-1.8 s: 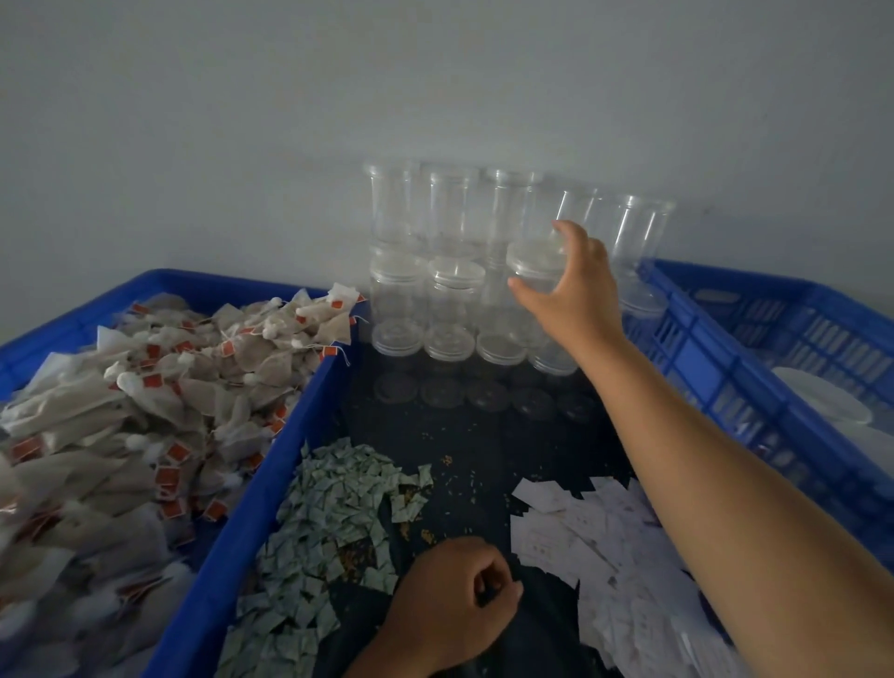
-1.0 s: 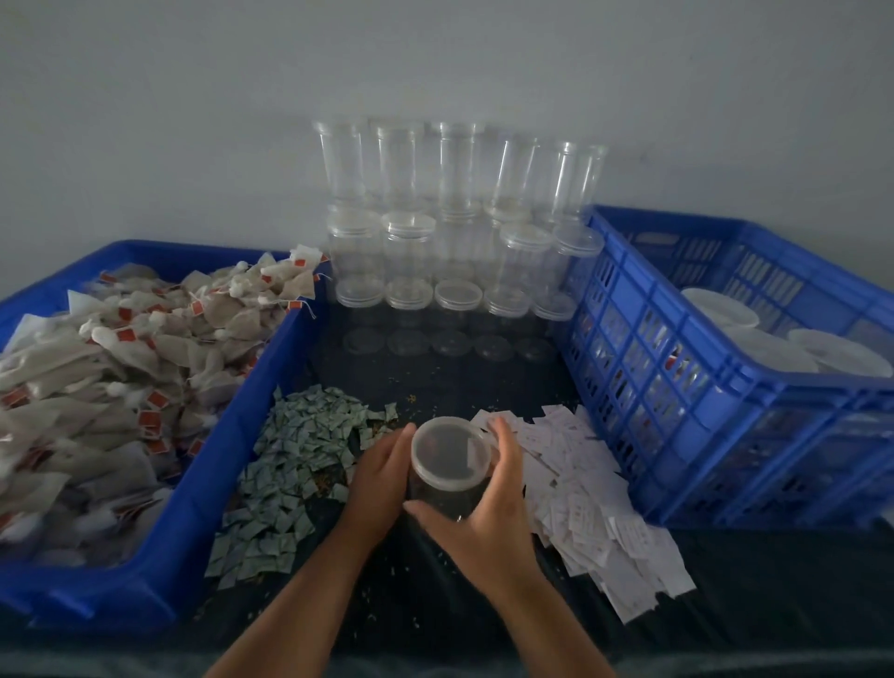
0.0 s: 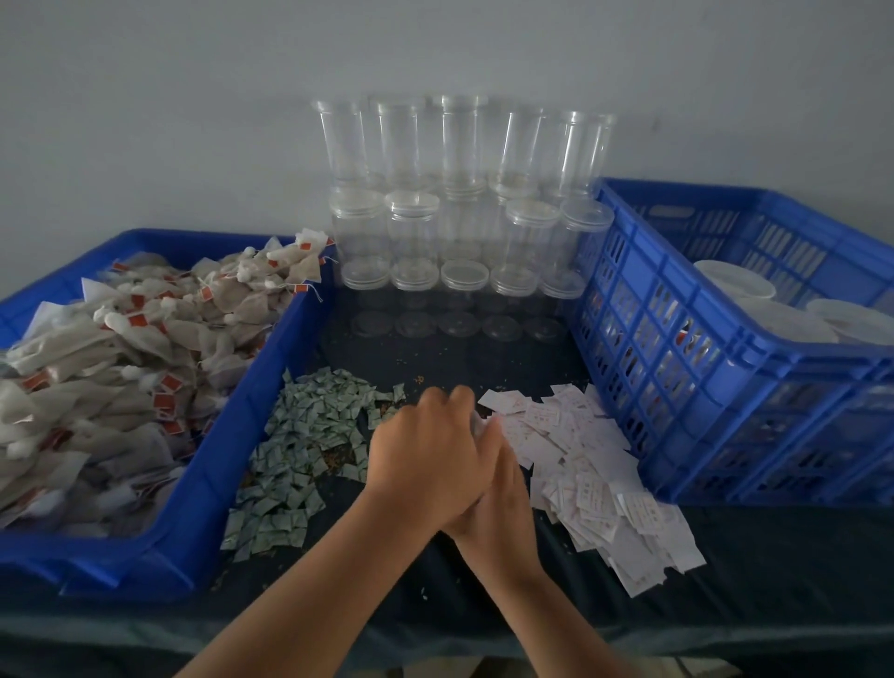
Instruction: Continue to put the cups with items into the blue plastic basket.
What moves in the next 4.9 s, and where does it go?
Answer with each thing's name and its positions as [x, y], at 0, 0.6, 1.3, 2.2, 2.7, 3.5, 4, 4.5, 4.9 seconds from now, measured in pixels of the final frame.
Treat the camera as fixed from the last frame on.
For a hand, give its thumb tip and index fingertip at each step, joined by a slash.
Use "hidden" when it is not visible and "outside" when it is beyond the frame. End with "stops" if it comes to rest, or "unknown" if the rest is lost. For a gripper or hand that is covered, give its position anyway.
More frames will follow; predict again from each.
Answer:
clear plastic jar: [456, 485] [444, 493] [471, 454] [449, 463] [448, 464] [438, 470] [448, 470] [437, 474] [446, 466]
clear round screw lid: [476, 425] [444, 458] [401, 464] [392, 470] stops
bunch of white tea bags with red tags: hidden hidden hidden hidden [214, 366] [293, 251] [450, 361] [416, 444] [414, 403]
left hand: [502, 419]/[467, 411] [479, 503]/[480, 419] [391, 440]/[396, 428] [228, 390]/[230, 385] [217, 360]/[215, 377] [287, 178]/[288, 198] [470, 312]/[468, 324] [422, 412]/[391, 422] [418, 359]/[415, 376]
right hand: [418, 482]/[458, 423] [401, 514]/[450, 428] [439, 483]/[491, 422] [422, 502]/[466, 427] [422, 501]/[461, 432] [408, 501]/[448, 429] [416, 499]/[456, 441] [404, 512]/[445, 433] [417, 496]/[459, 428]

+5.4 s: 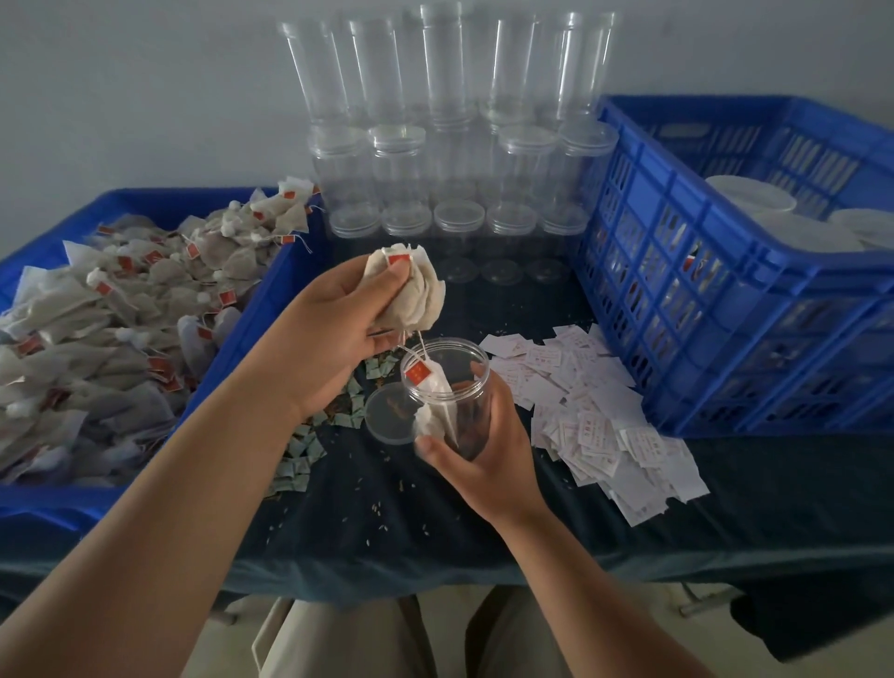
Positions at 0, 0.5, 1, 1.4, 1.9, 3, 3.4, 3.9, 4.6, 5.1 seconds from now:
clear plastic jar: [450, 400] [447, 403] [446, 403] [455, 407] [439, 413] [427, 415] [428, 420] [445, 406] stops
bunch of white tea bags with red tags: [409, 310] [414, 311] [419, 312] [451, 410] [441, 427] [429, 429] [430, 444] [445, 433] [442, 427] [440, 437]
white tea bag with red tag: hidden hidden hidden hidden hidden [270, 242] [423, 406] [443, 401] [443, 395] [439, 402]
small green sachet: hidden hidden hidden hidden hidden hidden hidden hidden [334, 381] [420, 346]
left hand: [403, 264]/[428, 272] [412, 258]/[418, 274] [414, 277]/[405, 265] [452, 373]/[450, 401] [176, 349]/[191, 319] [271, 228]/[278, 235] [410, 352]/[439, 339] [418, 374]/[436, 391] [342, 382]/[333, 360] [415, 335]/[425, 328]
right hand: [422, 428]/[464, 364] [420, 431]/[461, 367] [423, 427]/[464, 368] [419, 435]/[459, 376] [411, 449]/[452, 378] [403, 453]/[438, 379] [402, 454]/[439, 379] [415, 436]/[455, 373] [416, 434]/[454, 374] [410, 441]/[453, 374]

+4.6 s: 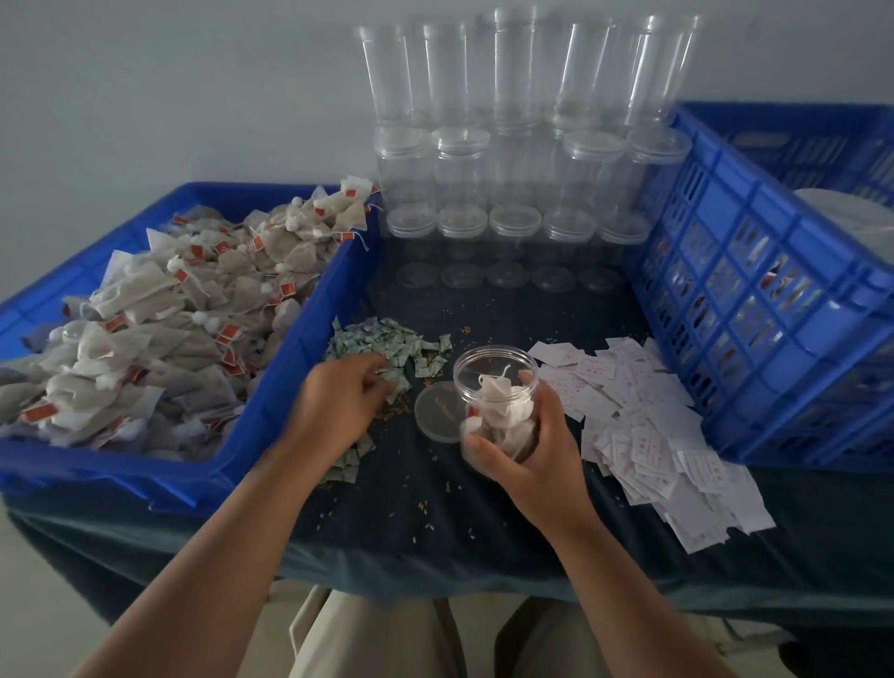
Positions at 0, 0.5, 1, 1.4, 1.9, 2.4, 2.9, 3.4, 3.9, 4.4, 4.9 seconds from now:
clear plastic jar: [497, 408] [496, 414] [566, 419] [586, 418] [563, 425] [557, 429] [546, 434] [547, 453] [570, 445] [554, 474] [557, 479]
clear round screw lid: [443, 411] [443, 411] [443, 411] [443, 411] [443, 411] [443, 411] [468, 425] [546, 399] [576, 415] [563, 441] [568, 455]
bunch of white tea bags with red tags: [497, 431] [496, 440] [562, 444] [581, 440] [561, 445] [556, 452] [547, 454] [546, 466] hidden hidden hidden
white tea bag with red tag: [500, 398] [497, 405] [568, 410] [592, 409] [569, 414] [561, 423] [549, 428] hidden hidden hidden hidden
small green sachet: [387, 376] [482, 347] [573, 411] [594, 397] [567, 406] [564, 414] [550, 421] hidden hidden hidden hidden
white paper label: hidden hidden hidden hidden [555, 347] [557, 390] [543, 398] hidden hidden hidden hidden
left hand: [395, 378]/[387, 355] [478, 336]/[487, 330] [553, 398]/[540, 404] [540, 390]/[533, 395] [558, 329]/[564, 316] [491, 373]/[474, 355] [479, 403]/[472, 390] [583, 444]/[572, 350] [646, 462]/[590, 392] [576, 463]/[624, 440] [589, 520]/[602, 478]
right hand: [471, 436]/[513, 378] [465, 441]/[511, 378] [533, 449]/[588, 388] [557, 437]/[605, 394] [533, 450]/[578, 396] [526, 455]/[577, 393] [516, 467]/[563, 400] [510, 469]/[543, 398] [505, 464]/[548, 396] [510, 481]/[534, 414] [511, 492]/[538, 416]

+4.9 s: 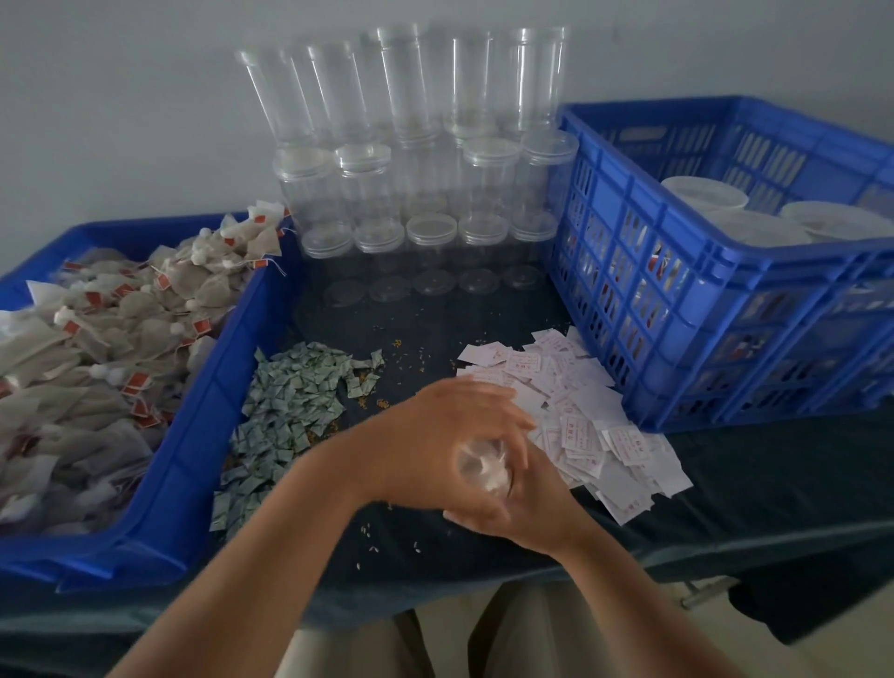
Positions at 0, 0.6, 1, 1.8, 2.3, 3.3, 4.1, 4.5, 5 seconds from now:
clear plastic jar: [487, 478] [490, 470] [488, 465] [484, 455] [476, 453] outside [783, 236] [761, 207] [761, 207]
clear round screw lid: [482, 456] [482, 418] [490, 425] [482, 402] [471, 406] outside [774, 198] [767, 183] [767, 183]
left hand: [512, 515]/[522, 471] [544, 417]/[530, 404] [528, 428]/[515, 416] [523, 425]/[489, 368] [518, 418]/[467, 357] [774, 182]/[752, 183] [753, 213]/[778, 206] [731, 168]/[745, 178] [439, 397]/[439, 407]
right hand: [445, 499]/[463, 420] [437, 487]/[455, 417] [448, 481]/[470, 405] [450, 473]/[473, 407] [440, 468]/[467, 406] outside [734, 152]/[752, 159] [723, 100]/[734, 96] [467, 383]/[484, 407]

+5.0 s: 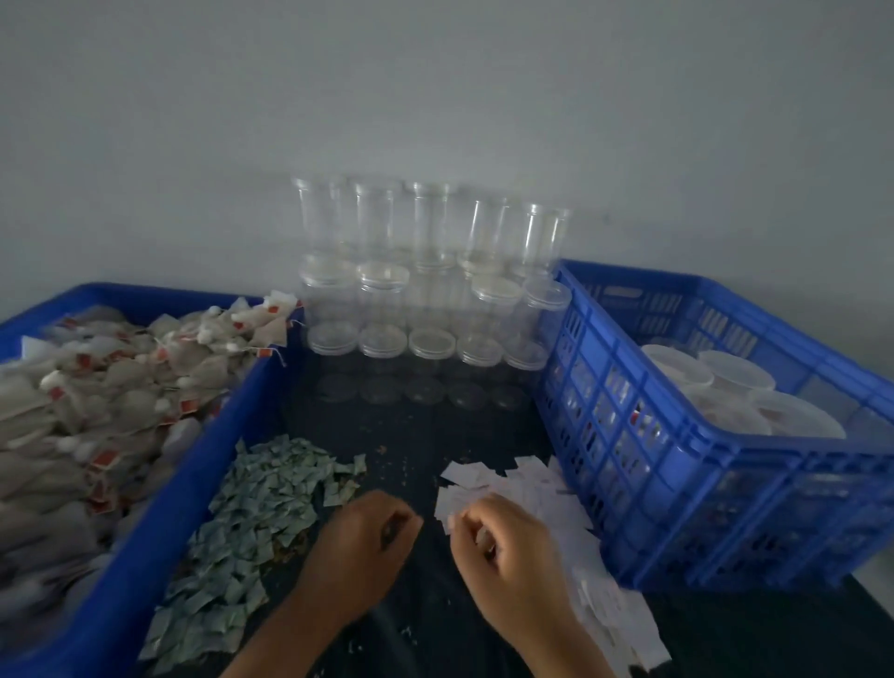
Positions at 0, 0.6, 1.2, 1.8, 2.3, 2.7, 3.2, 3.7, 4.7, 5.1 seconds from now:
clear plastic jar: [383, 308] [383, 308] [374, 306] [435, 527] [407, 568] [394, 575] [380, 575] [415, 552] [365, 577] [372, 572]
clear round screw lid: [383, 275] [383, 275] [376, 267] [453, 488] [404, 525] [386, 523] [369, 537] [348, 529] [344, 547] [344, 547]
left hand: [417, 520]/[415, 531] [396, 523]/[389, 538] [392, 520]/[381, 539] [362, 486]/[379, 483] [440, 538]/[443, 486] [422, 512]/[386, 483] [410, 520]/[389, 516] [337, 499]/[347, 487] [151, 461]/[153, 457] [147, 390]/[142, 393]
right hand: [452, 517]/[464, 544] [365, 314]/[428, 290] [367, 328]/[402, 302] [385, 556]/[443, 505] [348, 592]/[383, 524] [324, 598]/[375, 518] [320, 609]/[364, 536] [382, 577]/[437, 514] [336, 621]/[366, 537] [349, 603]/[373, 536]

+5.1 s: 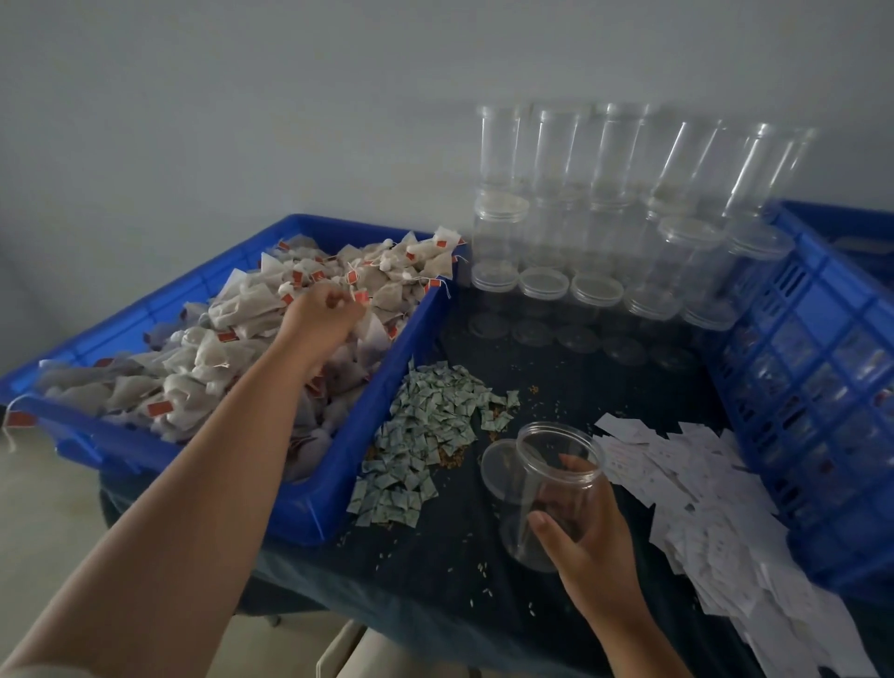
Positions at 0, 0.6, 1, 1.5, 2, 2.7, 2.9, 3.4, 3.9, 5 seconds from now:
bunch of white tea bags with red tags: [349, 316] [439, 270] [558, 378] [561, 396] [551, 520] [548, 516] [549, 517] [543, 532] [542, 533] [534, 531]
white tea bag with red tag: hidden [438, 389] hidden hidden hidden [468, 373] [493, 354] [595, 505] [563, 503] [550, 503]
left hand: [360, 303]/[355, 305] [446, 186]/[458, 219] [583, 312]/[594, 347] [580, 385]/[592, 366] [545, 382]/[565, 390] [451, 360]/[438, 368] [479, 336]/[482, 322] [564, 469]/[572, 455] [355, 357]/[377, 346] [544, 388]/[537, 369]
right hand: [528, 516]/[552, 463] [520, 511]/[549, 465] [512, 516]/[548, 462] [518, 511]/[563, 459] [524, 515]/[572, 455] [521, 510]/[563, 455] [520, 509]/[562, 457] [522, 516]/[560, 466] [512, 528]/[555, 467] [511, 514]/[545, 466]

